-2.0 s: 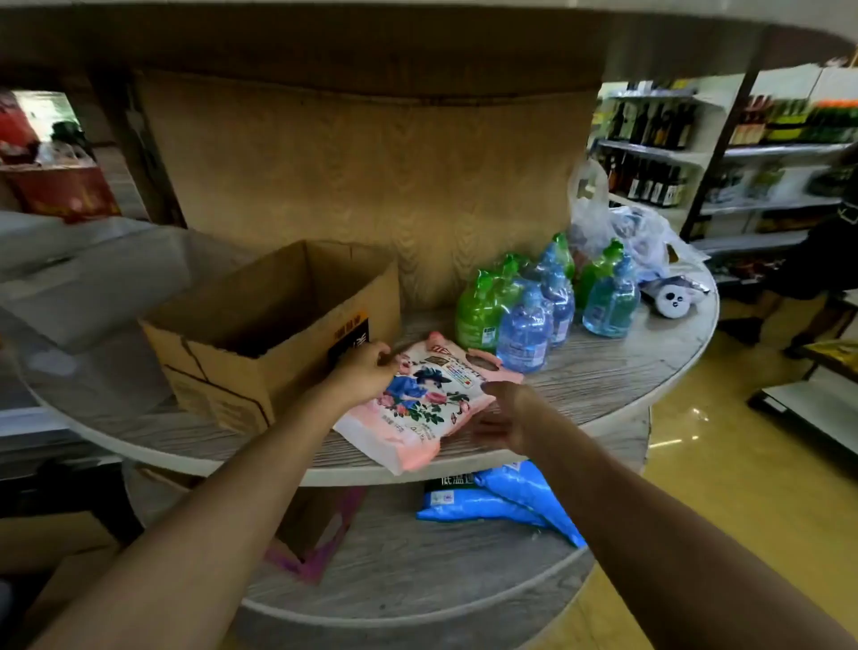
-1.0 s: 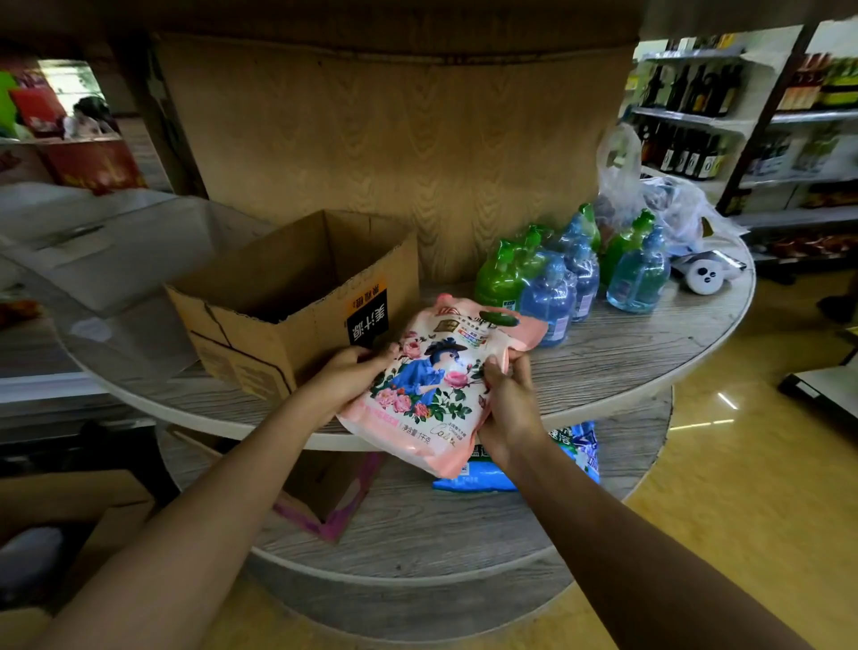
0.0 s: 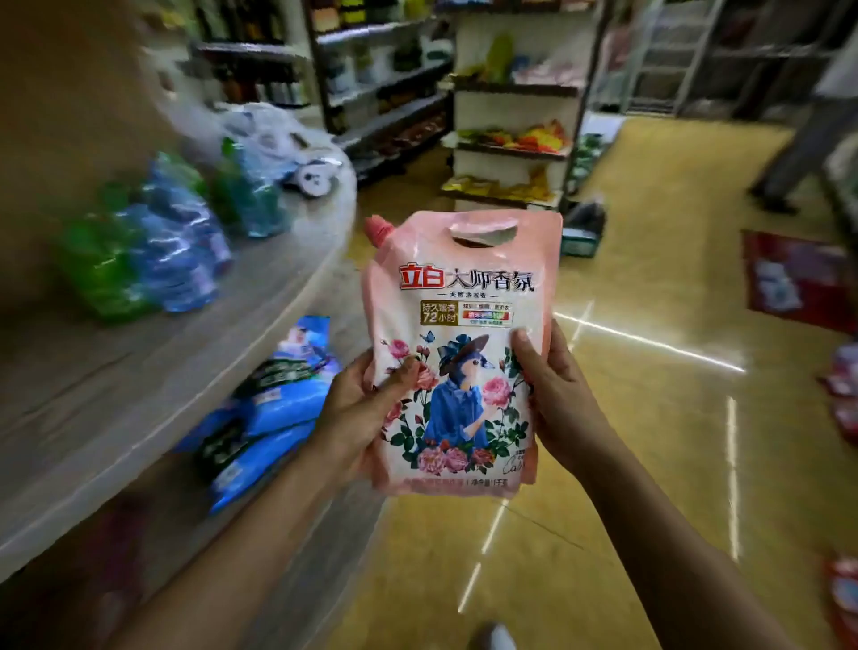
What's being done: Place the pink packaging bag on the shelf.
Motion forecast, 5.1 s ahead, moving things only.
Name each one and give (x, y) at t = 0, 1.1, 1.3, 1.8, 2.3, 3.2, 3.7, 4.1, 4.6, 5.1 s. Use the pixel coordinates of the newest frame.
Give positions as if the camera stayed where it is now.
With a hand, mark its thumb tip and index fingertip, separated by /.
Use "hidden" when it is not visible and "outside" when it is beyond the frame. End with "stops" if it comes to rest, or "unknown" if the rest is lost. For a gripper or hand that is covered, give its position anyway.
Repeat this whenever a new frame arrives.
light pink floral detergent pouch: (459, 354) outside outside outside outside outside outside outside outside outside
left hand: (418, 367)/(415, 353) outside outside outside outside outside outside outside outside outside
right hand: (513, 339)/(506, 314) outside outside outside outside outside outside outside outside outside

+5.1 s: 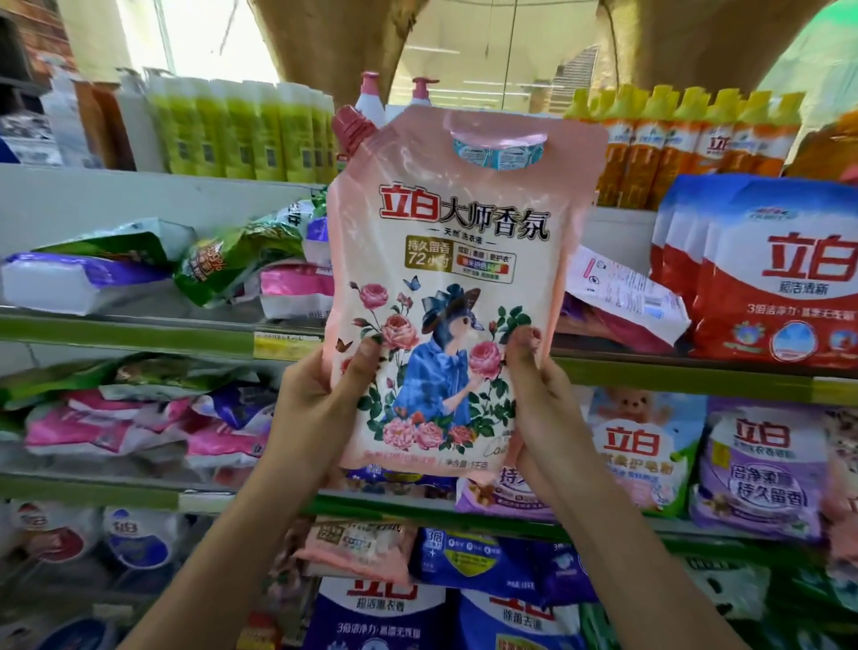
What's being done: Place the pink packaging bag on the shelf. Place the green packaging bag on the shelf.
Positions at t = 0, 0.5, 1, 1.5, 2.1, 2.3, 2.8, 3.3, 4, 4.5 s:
light pink floral detergent pouch: (449, 295) (382, 261) (244, 247) (122, 243) outside outside outside (3, 171) (39, 191) (1, 184)
left hand: (373, 338)/(366, 386) (317, 301)/(331, 323) (172, 285)/(210, 299) (23, 280)/(77, 304) outside outside outside outside (2, 207)/(15, 208) outside
right hand: (515, 337)/(481, 346) (447, 301)/(421, 309) (313, 282)/(286, 285) (192, 266)/(195, 280) (5, 207)/(54, 229) outside outside (13, 179)/(32, 195) (45, 192)/(78, 208) (44, 215)/(75, 220)

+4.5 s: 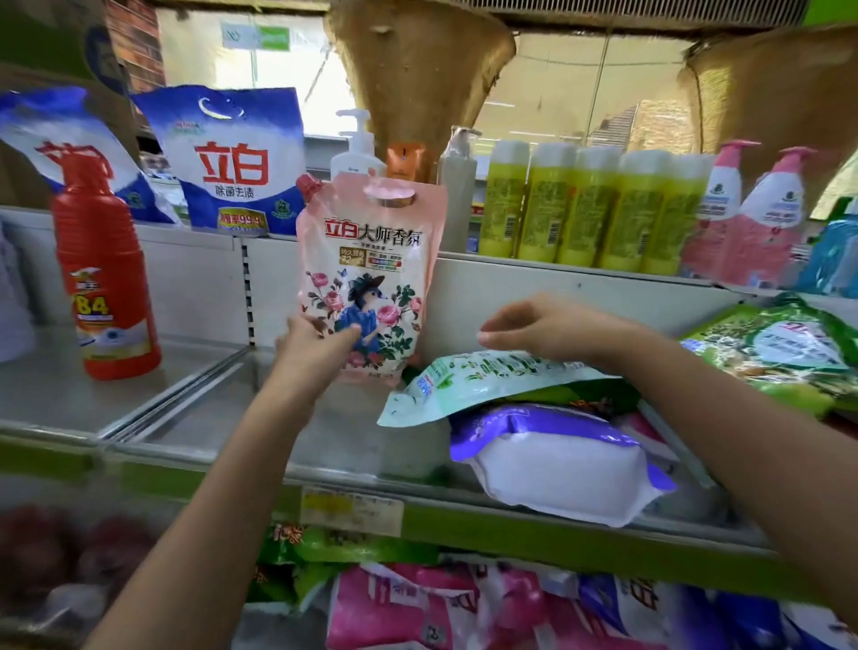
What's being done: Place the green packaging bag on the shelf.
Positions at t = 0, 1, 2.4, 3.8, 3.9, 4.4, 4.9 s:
light pink floral detergent pouch: (366, 279) (398, 280) stops
green deer detergent pouch: (493, 382) (571, 319) (657, 297) (790, 285) (801, 280) (643, 289) (536, 311)
purple and white detergent pouch: (560, 462) (560, 462) (560, 462) (586, 395) (579, 348) (413, 330) (367, 324)
left hand: (357, 328)/(330, 329) (578, 215)/(568, 178) (668, 338)/(631, 325) (530, 333)/(503, 325) (525, 315)/(493, 301) (346, 352)/(341, 295) (296, 350)/(286, 290)
right hand: (475, 339)/(479, 337) (592, 295)/(592, 306) (701, 311)/(688, 297) (829, 280)/(837, 291) (845, 274)/(846, 288) (666, 283)/(666, 283) (547, 310)/(545, 311)

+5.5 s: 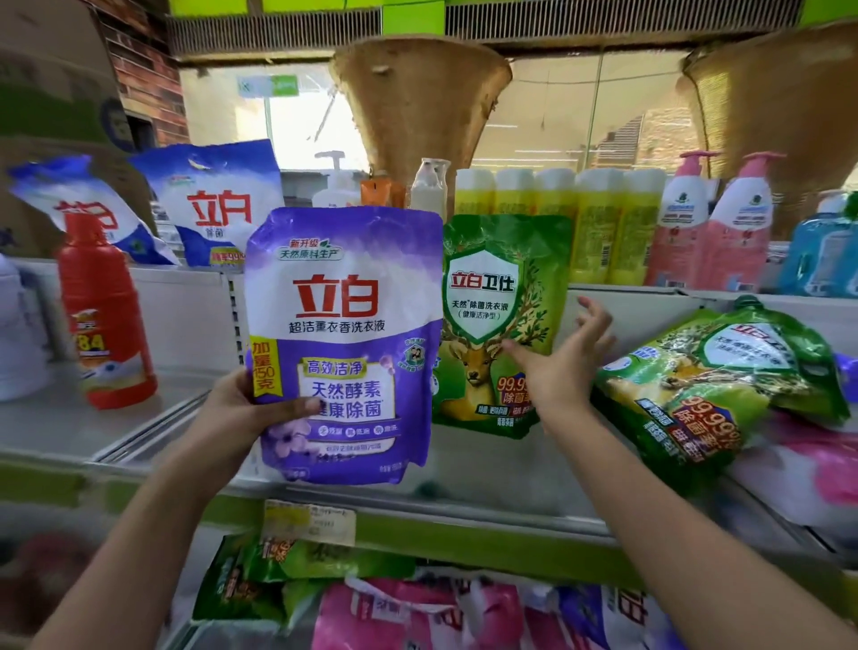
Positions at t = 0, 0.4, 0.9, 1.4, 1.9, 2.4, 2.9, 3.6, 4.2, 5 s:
purple and white detergent pouch: (343, 346) (399, 342) (453, 345) (449, 348) (346, 339) (309, 336) (349, 335) stops
green deer detergent pouch: (717, 382) (717, 382) (717, 382) (717, 382) (717, 382) (717, 382) (717, 382) (713, 394) (736, 350) (659, 365)
left hand: (318, 419)/(314, 375) (371, 405)/(372, 373) (422, 402)/(412, 368) (411, 417)/(410, 378) (309, 401)/(314, 366) (274, 391)/(280, 359) (389, 332)/(358, 268) (667, 333)/(634, 372) (650, 312)/(645, 334) (599, 376)/(587, 382)
right hand: (502, 341)/(566, 303) (423, 391)/(438, 350) (478, 399)/(479, 380) (491, 418)/(495, 385) (391, 405)/(399, 379) (347, 395)/(362, 371) (507, 341)/(527, 323) (752, 364)/(737, 373) (769, 312)/(796, 289) (706, 322)/(675, 314)

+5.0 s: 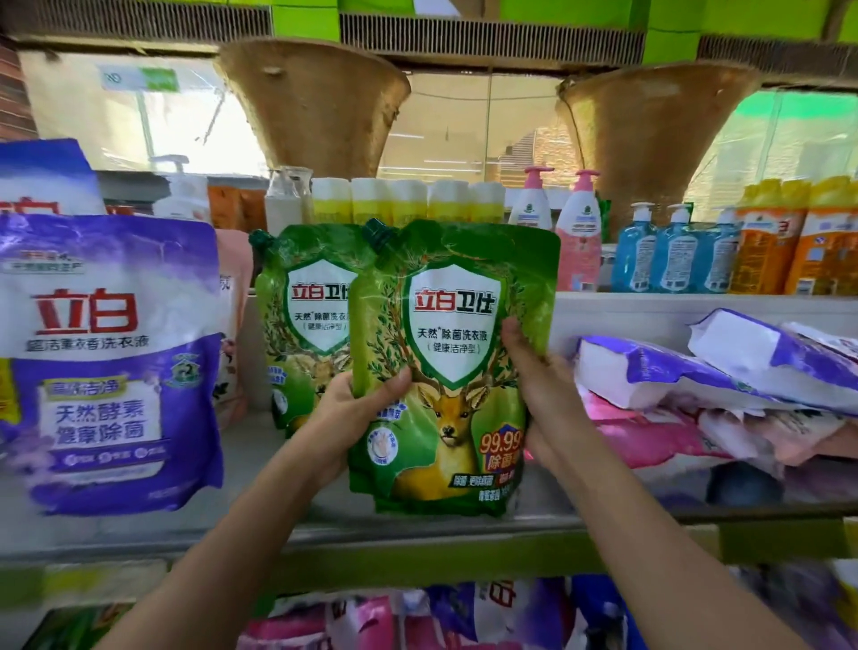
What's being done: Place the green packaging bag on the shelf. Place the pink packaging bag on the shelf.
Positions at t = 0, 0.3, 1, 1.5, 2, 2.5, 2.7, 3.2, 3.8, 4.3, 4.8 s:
green deer detergent pouch: (452, 367) (350, 365) (343, 360) (341, 356) (319, 331) stops
left hand: (415, 381)/(415, 387) (297, 382)/(309, 376) (311, 451)/(286, 390) (315, 442)/(280, 379) (479, 412)/(468, 359) outside outside outside outside outside outside
right hand: (502, 323)/(485, 317) (392, 325)/(379, 327) (406, 310)/(386, 321) (410, 327)/(394, 339) (587, 351)/(566, 349) outside outside outside outside outside outside

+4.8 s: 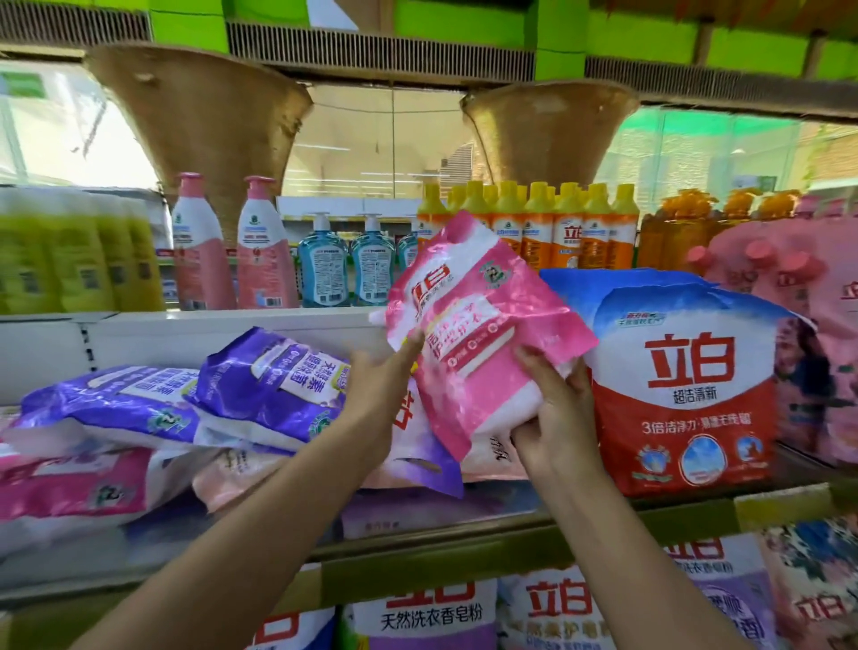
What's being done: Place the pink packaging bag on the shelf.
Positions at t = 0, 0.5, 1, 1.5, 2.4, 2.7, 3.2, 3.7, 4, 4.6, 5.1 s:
hot pink and white detergent pouch: (480, 332) (399, 269) (400, 253) (406, 261) outside hidden hidden hidden hidden hidden outside
left hand: (423, 327)/(406, 358) (381, 287)/(395, 286) (325, 245)/(349, 259) (315, 286)/(334, 339) unknown
right hand: (511, 353)/(538, 319) (461, 358)/(450, 320) (435, 269)/(432, 260) (439, 277)/(429, 277) outside unknown

